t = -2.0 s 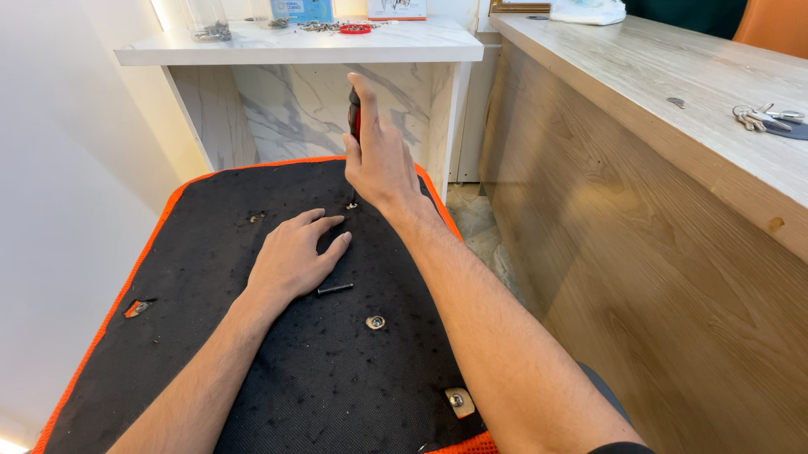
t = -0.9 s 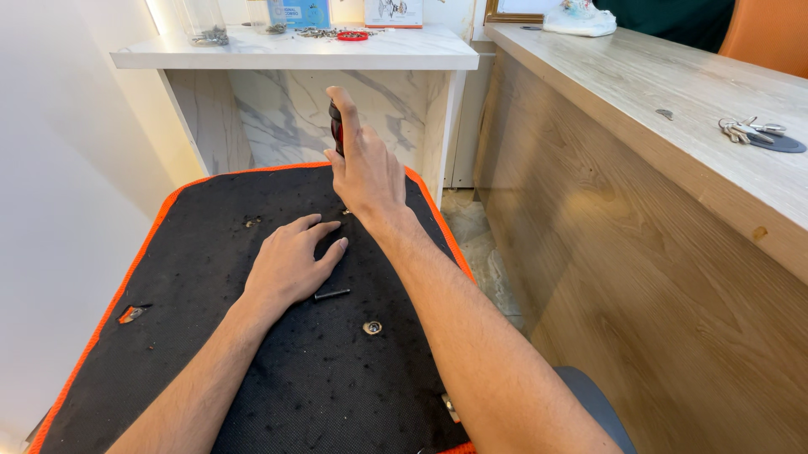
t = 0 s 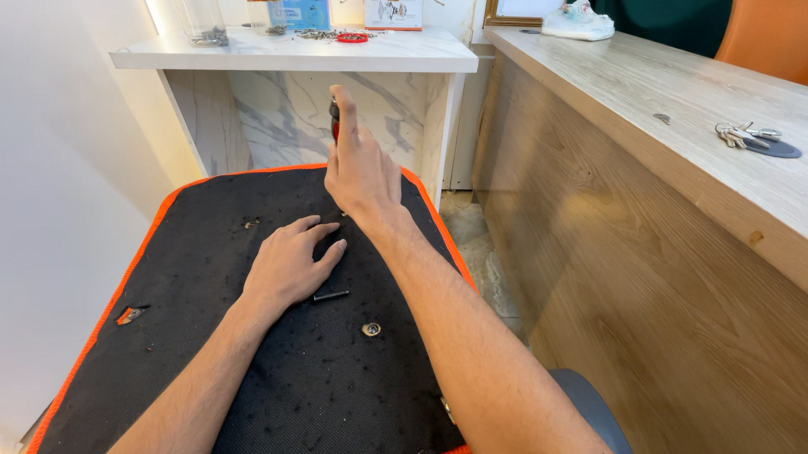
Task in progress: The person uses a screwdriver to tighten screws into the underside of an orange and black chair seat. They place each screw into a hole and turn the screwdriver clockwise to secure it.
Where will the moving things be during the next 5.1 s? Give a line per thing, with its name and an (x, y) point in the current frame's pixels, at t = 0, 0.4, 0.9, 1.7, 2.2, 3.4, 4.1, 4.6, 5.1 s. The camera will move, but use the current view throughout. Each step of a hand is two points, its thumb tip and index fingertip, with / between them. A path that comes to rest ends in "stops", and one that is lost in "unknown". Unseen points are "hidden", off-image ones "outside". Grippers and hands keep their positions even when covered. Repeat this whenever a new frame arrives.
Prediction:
red and black screwdriver: (338, 140) (334, 141) (349, 135) (347, 141) (350, 139) (316, 140) (349, 140) (334, 140) (325, 137)
right hand: (332, 146)/(339, 87) (326, 146)/(332, 90) (340, 144)/(354, 76) (339, 154)/(353, 90) (342, 149)/(356, 82) (321, 162)/(315, 94) (346, 151)/(354, 85) (328, 141)/(334, 87) (329, 154)/(322, 91)

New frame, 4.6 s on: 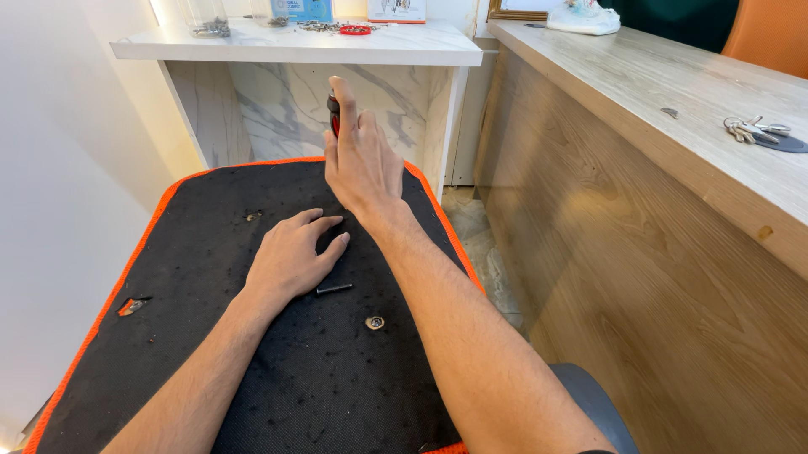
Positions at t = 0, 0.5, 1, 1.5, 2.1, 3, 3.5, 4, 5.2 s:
red and black screwdriver: (337, 132) (328, 130) (346, 134) (349, 132) (378, 148) (440, 190) (439, 190) (437, 192) (432, 183)
long black screw: (335, 289) (335, 289) (335, 289) (335, 289) (335, 289) (339, 279) (339, 270) (346, 263) (253, 210)
left hand: (344, 239)/(335, 219) (343, 239)/(335, 219) (343, 239)/(334, 220) (344, 238)/(335, 219) (343, 238)/(334, 219) (341, 290)/(333, 272) (326, 275)/(314, 270) (333, 260)/(325, 255) (246, 205)/(244, 197)
right hand: (330, 134)/(337, 78) (331, 146)/(325, 82) (335, 135)/(345, 80) (344, 140)/(351, 72) (367, 138)/(400, 88) (453, 179)/(499, 176) (449, 177)/(495, 171) (448, 179)/(493, 172) (440, 170)/(496, 155)

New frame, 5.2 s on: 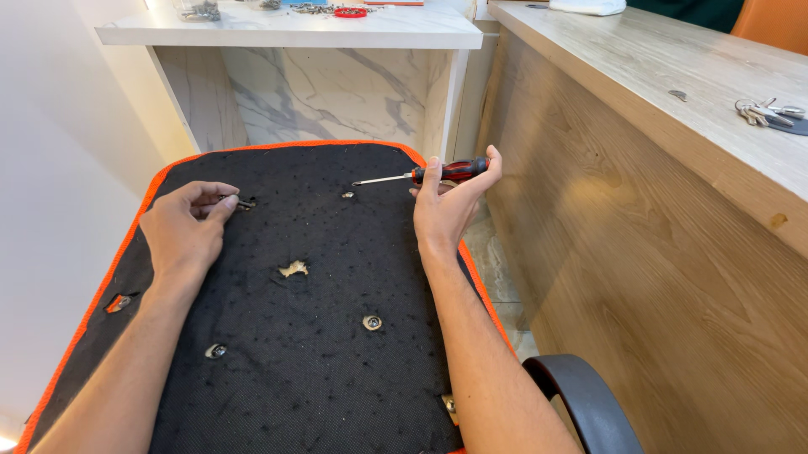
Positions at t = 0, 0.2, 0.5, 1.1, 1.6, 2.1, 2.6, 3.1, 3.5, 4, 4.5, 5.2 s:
red and black screwdriver: (427, 174) (424, 176) (416, 181) (410, 182) (411, 181) (407, 184) (379, 174) (263, 137) (243, 134) (234, 132) (225, 138) (231, 139)
left hand: (233, 198)/(231, 190) (227, 194)/(228, 184) (233, 195)/(235, 183) (257, 210)/(248, 190) (219, 225)/(162, 206) (210, 235)/(160, 222) (253, 244)/(242, 202) (255, 237)/(254, 211) stops
right hand: (434, 160)/(492, 144) (430, 163)/(486, 144) (425, 165)/(477, 144) (422, 168)/(462, 143) (426, 165)/(465, 143) (416, 173)/(459, 143) (383, 167)/(429, 126) (249, 136)/(279, 66) (239, 137)/(252, 65) (232, 141)/(223, 61) (222, 152)/(219, 80) (227, 153)/(224, 78)

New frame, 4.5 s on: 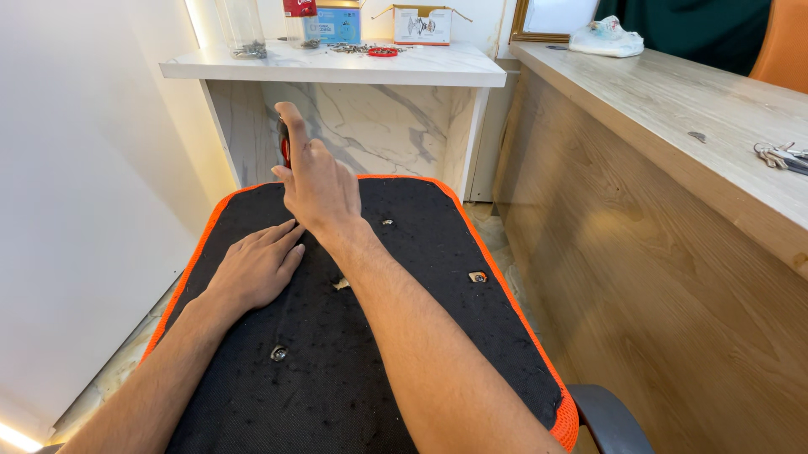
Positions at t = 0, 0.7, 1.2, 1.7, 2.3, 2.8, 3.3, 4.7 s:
red and black screwdriver: (288, 159) (294, 160) (283, 161) (290, 161) (274, 157) (280, 154) (282, 144) (266, 150)
left hand: (299, 249)/(299, 225) (298, 249)/(297, 228) (296, 248)/(296, 233) (295, 248)/(293, 225) (294, 249)/(293, 227) (295, 249)/(292, 229) (294, 249)/(293, 244) (294, 250)/(293, 229)
right hand: (282, 171)/(289, 110) (287, 172)/(295, 108) (277, 178)/(281, 114) (280, 173)/(293, 106) (271, 177)/(270, 106) (276, 171)/(284, 104) (274, 175)/(262, 102) (270, 166)/(257, 97)

